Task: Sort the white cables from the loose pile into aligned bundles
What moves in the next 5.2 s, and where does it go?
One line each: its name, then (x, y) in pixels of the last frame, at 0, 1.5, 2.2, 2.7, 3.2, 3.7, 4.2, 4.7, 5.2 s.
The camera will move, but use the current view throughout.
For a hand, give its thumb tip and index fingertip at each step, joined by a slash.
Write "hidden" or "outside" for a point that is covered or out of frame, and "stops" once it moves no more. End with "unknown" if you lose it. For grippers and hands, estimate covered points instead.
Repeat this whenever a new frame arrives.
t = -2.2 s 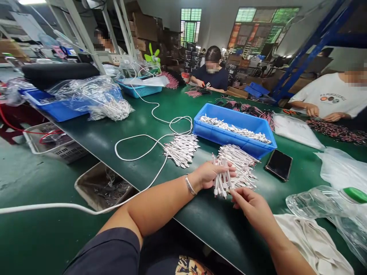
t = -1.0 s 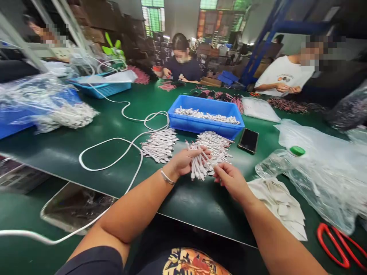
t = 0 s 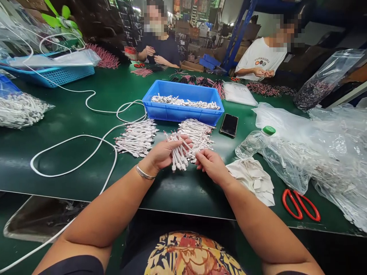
left hand: (183, 142)/(187, 137) (184, 142)/(187, 137) (186, 143)/(189, 139) (185, 143)/(188, 139) (185, 143)/(188, 139) (190, 146)/(193, 142) (186, 142)/(189, 140) (183, 140)/(187, 136) (185, 140)/(189, 136)
right hand: (196, 152)/(198, 160) (192, 157)/(191, 162) (189, 160)/(189, 160) (193, 159)/(194, 157) (193, 157)/(195, 155) (193, 156)/(194, 153) (192, 159)/(193, 155) (190, 164)/(191, 168) (194, 156)/(193, 162)

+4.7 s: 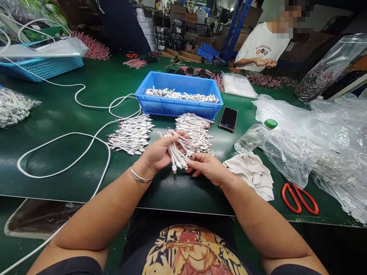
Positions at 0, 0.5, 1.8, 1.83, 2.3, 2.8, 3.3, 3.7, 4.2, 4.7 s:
right hand: (186, 161)/(188, 165) (190, 153)/(190, 159) (184, 164)/(180, 164) (183, 164)/(180, 164) (188, 156)/(185, 156) (188, 160)/(189, 164) (189, 157)/(189, 161) (186, 163)/(185, 166) (188, 158)/(187, 164) (184, 159)/(179, 162)

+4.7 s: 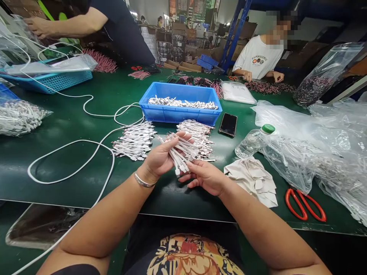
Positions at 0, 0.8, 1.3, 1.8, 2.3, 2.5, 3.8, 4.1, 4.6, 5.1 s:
bundle of short white cables: (182, 154) (182, 150) (181, 151) (179, 150) (179, 150) (180, 150) (168, 142) (168, 142) (178, 148) (179, 150)
single short white cable: hidden hidden hidden hidden hidden hidden (173, 174) (174, 183) stops
left hand: (179, 139)/(184, 133) (177, 136)/(182, 130) (177, 137)/(182, 131) (174, 135)/(179, 131) (174, 135)/(179, 130) (175, 136)/(180, 131) (164, 130)/(166, 125) (164, 130)/(166, 126) (173, 134)/(178, 130) (176, 135)/(180, 132)
right hand: (186, 164)/(180, 167) (180, 168)/(177, 170) (179, 165)/(177, 168) (176, 170)/(175, 174) (174, 176)/(173, 172) (175, 169)/(171, 174) (183, 184)/(187, 190) (184, 189)/(191, 194) (181, 166)/(178, 164) (182, 164)/(180, 165)

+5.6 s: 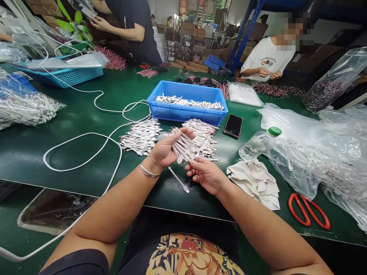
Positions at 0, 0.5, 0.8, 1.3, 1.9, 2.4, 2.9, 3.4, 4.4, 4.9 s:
bundle of short white cables: (184, 147) (184, 147) (183, 147) (184, 147) (185, 151) (185, 155) (184, 154) (185, 153) stops
left hand: (181, 133)/(186, 129) (182, 133)/(187, 129) (181, 133)/(185, 128) (183, 135)/(189, 130) (186, 138)/(191, 132) (188, 143)/(191, 138) (187, 142)/(190, 137) (186, 140)/(190, 135) stops
right hand: (190, 160)/(189, 163) (188, 165)/(188, 161) (189, 165)/(193, 168) (186, 166)/(189, 170) (184, 168)/(187, 172) (196, 155)/(193, 159) (201, 150)/(199, 156) (193, 158)/(195, 162) (194, 157)/(193, 157) (189, 163)/(188, 162)

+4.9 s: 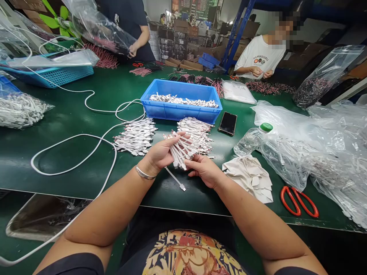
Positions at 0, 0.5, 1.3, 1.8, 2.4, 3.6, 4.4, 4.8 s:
right hand: (184, 161)/(183, 160) (183, 160)/(181, 163) (186, 160)/(184, 159) (182, 161)/(181, 162) (179, 165)/(177, 167) unknown

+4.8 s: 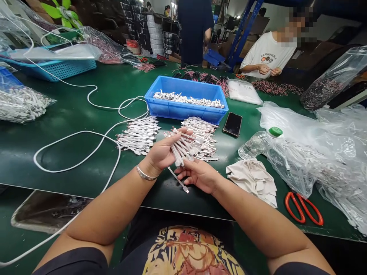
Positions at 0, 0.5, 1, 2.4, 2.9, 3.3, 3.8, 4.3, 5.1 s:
bundle of short white cables: (182, 147) (185, 150) (186, 151) (186, 152) (187, 152) (187, 153) stops
left hand: (181, 134)/(186, 130) (184, 138)/(190, 133) (185, 138)/(191, 133) (185, 138)/(190, 133) (186, 139)/(191, 135) (186, 139)/(190, 135) (185, 139)/(189, 135) (184, 139)/(189, 135) (187, 142)/(193, 137)
right hand: (183, 159)/(178, 164) (184, 163)/(182, 168) (186, 166)/(185, 164) (188, 164)/(185, 165) (190, 160)/(187, 163) (189, 162)/(187, 160) (189, 164)/(187, 161) (192, 163)/(189, 158) (190, 163)/(189, 162)

